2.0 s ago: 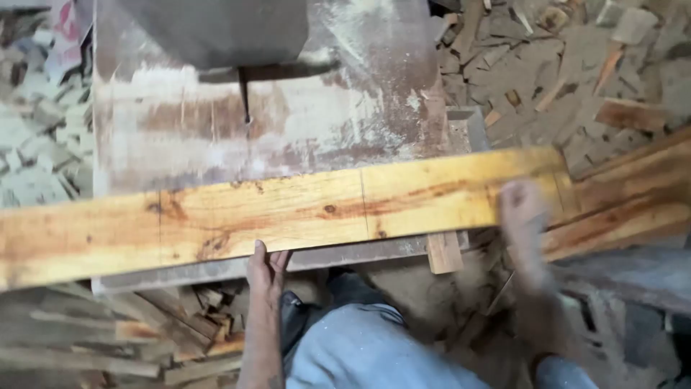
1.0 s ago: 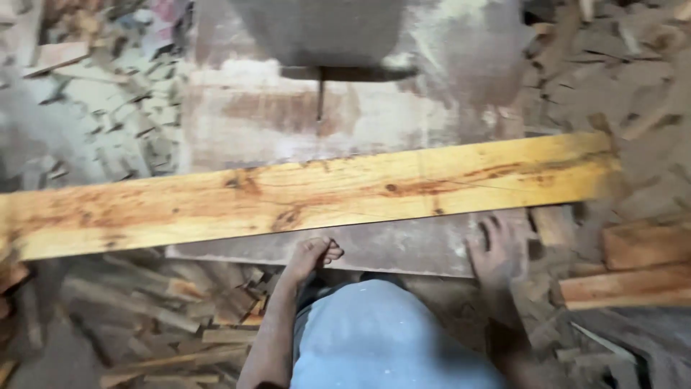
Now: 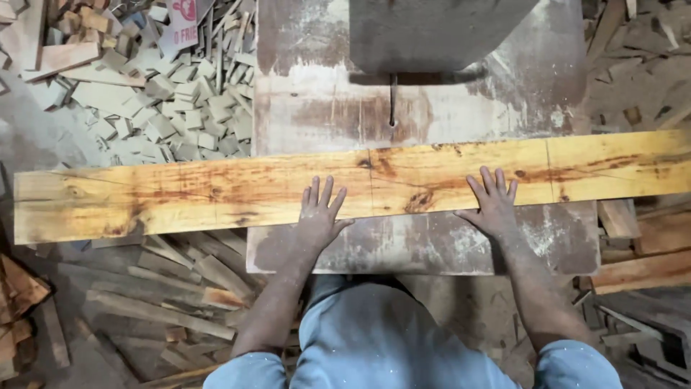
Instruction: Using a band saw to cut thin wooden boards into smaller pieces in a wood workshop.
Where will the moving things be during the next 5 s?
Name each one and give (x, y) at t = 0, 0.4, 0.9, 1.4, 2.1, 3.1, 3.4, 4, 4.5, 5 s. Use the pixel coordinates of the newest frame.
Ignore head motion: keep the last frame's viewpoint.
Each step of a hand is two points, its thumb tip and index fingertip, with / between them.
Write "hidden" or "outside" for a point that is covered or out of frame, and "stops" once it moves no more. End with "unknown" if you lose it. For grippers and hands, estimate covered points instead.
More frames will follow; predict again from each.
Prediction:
long yellow wooden plank: (373, 183) (381, 147) (381, 142) (383, 143) (388, 141) (396, 133) (401, 130) (416, 128) (542, 149) (528, 139)
shorter yellow plank piece: hidden hidden hidden hidden hidden hidden hidden hidden (309, 108) (215, 133)
left hand: (353, 222)/(344, 186) (360, 187)/(355, 150) (361, 181)/(358, 145) (364, 179)/(362, 142) (365, 176)/(364, 141) (368, 166)/(369, 130) (369, 159)/(371, 124) (371, 146)/(374, 112) (373, 125)/(370, 102) (339, 124)/(326, 92)
right hand: (457, 212)/(470, 175) (467, 187)/(486, 152) (466, 182)/(487, 150) (468, 182)/(488, 149) (467, 183)/(490, 153) (470, 180)/(495, 148) (472, 176)/(499, 145) (476, 173)/(503, 141) (479, 163)/(508, 134) (476, 155)/(494, 129)

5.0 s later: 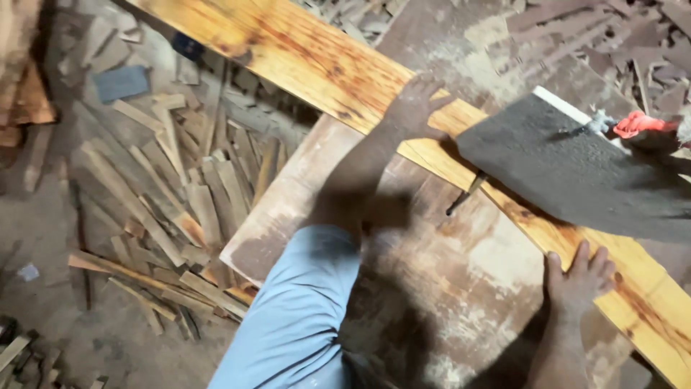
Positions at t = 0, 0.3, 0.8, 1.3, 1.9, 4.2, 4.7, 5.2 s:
long yellow wooden plank: (610, 276) (615, 242) (531, 205) (522, 256) (523, 281) (285, 231) stops
shorter yellow plank piece: (302, 59) (274, 94) (225, 215) (229, 204) (223, 199) (451, 295) (420, 279) (431, 260)
left hand: (443, 139)/(453, 93) (393, 154)/(397, 107) (348, 240)/(341, 195) (345, 241)/(338, 216) (349, 222)/(333, 210) (338, 235)/(319, 208) (326, 290)/(301, 277) (316, 321)/(305, 310)
right hand: (550, 255)/(585, 242) (566, 217)/(588, 212) (575, 206)/(592, 202) (540, 240)/(556, 226) (509, 253)/(526, 242) unknown

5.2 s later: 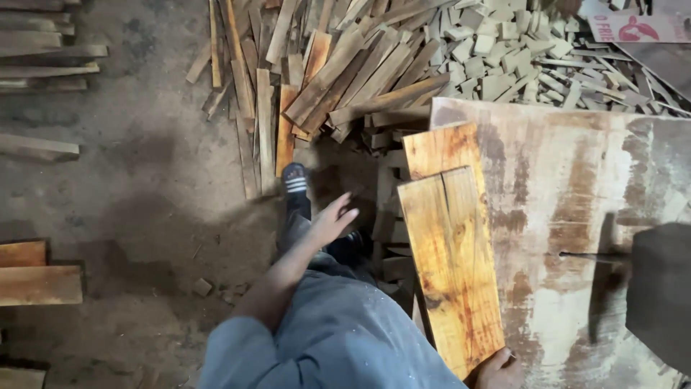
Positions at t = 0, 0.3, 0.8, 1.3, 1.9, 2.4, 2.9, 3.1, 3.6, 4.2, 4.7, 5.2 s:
shorter yellow plank piece: (459, 286) (458, 317) stops
bundle of thin wooden strips: hidden hidden hidden hidden (390, 76) (378, 77) (358, 75) (306, 108) (287, 180) (278, 175) (302, 131) (303, 167)
pale wooden strip: hidden hidden hidden hidden (363, 11) (363, 11) (363, 11) (363, 11) (372, 33) (381, 56) (333, 61) hidden
brown wooden strip: hidden hidden hidden hidden hidden hidden hidden hidden hidden hidden (384, 81) (399, 69)
left hand: (354, 213)/(347, 194) (314, 218)/(305, 204) (314, 206)/(297, 198) (315, 190)/(303, 188) (318, 185)/(308, 185) (310, 181)/(300, 183) (311, 181)/(301, 183) (310, 168)/(309, 168) (298, 197)/(300, 202) (296, 196)/(294, 201) (307, 163)/(312, 168) (301, 195)/(293, 193)
right hand: (506, 347)/(515, 349) (421, 240)/(420, 224) (345, 107)/(358, 123) (369, 143)/(387, 142) (371, 105)/(364, 107) (350, 124)/(358, 126) (336, 119)/(349, 119) (319, 149)/(328, 143) (357, 116)/(359, 126) (361, 104)/(369, 110) (320, 173)/(316, 175) (367, 94)/(372, 104)

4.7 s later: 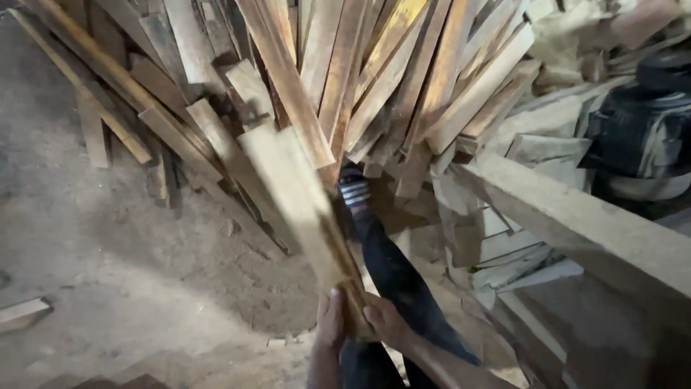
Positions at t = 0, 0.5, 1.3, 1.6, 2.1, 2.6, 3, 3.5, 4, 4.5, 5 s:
bundle of thin wooden strips: (302, 232) (326, 261) (315, 245) (357, 213) (341, 253) (313, 226) (467, 355) outside outside outside outside
brown wooden strip: (383, 81) (399, 40) (392, 159) (379, 184) hidden hidden hidden hidden hidden hidden hidden
yellow-orange wooden strip: (391, 38) (391, 38) (391, 38) (391, 38) (401, 3) (445, 172) outside hidden hidden hidden hidden
left hand: (337, 290)/(344, 282) (350, 323)/(334, 308) (333, 297)/(337, 287) (371, 263)/(374, 249) (362, 327)/(346, 304) (346, 334)/(336, 306) outside outside outside outside outside
right hand: (363, 300)/(356, 291) (359, 96)/(370, 101) (401, 215)/(384, 211) (388, 249)/(375, 240) (371, 55)/(371, 65) (420, 187)/(412, 171) outside/(480, 326) outside outside outside outside

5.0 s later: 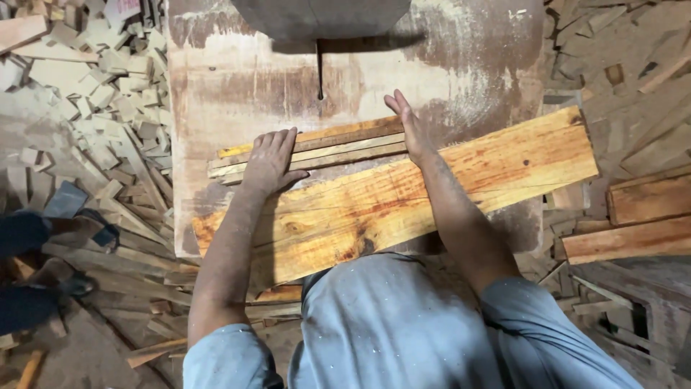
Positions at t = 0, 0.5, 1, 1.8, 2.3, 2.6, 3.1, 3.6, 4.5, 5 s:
bundle of thin wooden strips: (318, 149) (323, 151) (360, 130) (347, 109) (348, 97) (354, 95) (354, 91) (363, 81) (228, 233) (85, 270)
bunch of short wooden offcuts: hidden hidden hidden hidden hidden hidden hidden (299, 83) (207, 238) (234, 219)
left hand: (307, 176)/(291, 127) (315, 172)/(304, 127) (303, 164)/(283, 109) (286, 136)/(268, 89) (294, 122)/(278, 78) (297, 119)/(280, 74) (297, 116)/(281, 71) (300, 105)/(281, 67) (225, 242)/(200, 227) (214, 229)/(194, 216)
right hand: (407, 108)/(395, 90) (412, 107)/(412, 86) (369, 157)/(378, 109) (343, 133)/(352, 82) (346, 122)/(356, 75) (351, 122)/(363, 78) (350, 115)/(362, 72) (351, 101)/(362, 56) (230, 261)/(217, 213) (111, 288)/(75, 248)

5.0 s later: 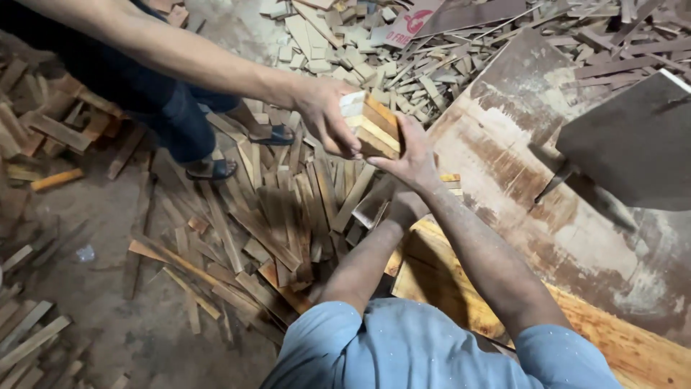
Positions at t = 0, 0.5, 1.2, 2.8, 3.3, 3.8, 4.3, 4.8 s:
long yellow wooden plank: (426, 232) (426, 232) (426, 232) (426, 232) (426, 232) (426, 232) (426, 232) (670, 359)
shorter yellow plank piece: (572, 330) (572, 330) (572, 330) (621, 373) (599, 355) (555, 295) (570, 292) outside
bunch of short wooden offcuts: (445, 188) (395, 169) hidden hidden hidden hidden hidden hidden
left hand: (421, 180)/(411, 156) (408, 198)/(398, 176) (393, 271)/(388, 238) (428, 313)/(441, 268) (442, 300)/(435, 256) (463, 270)/(463, 263) (460, 224)/(462, 223) (666, 228)/(606, 131)
right hand: (371, 160)/(394, 110) (384, 188)/(390, 127) (505, 268)/(521, 225) unknown

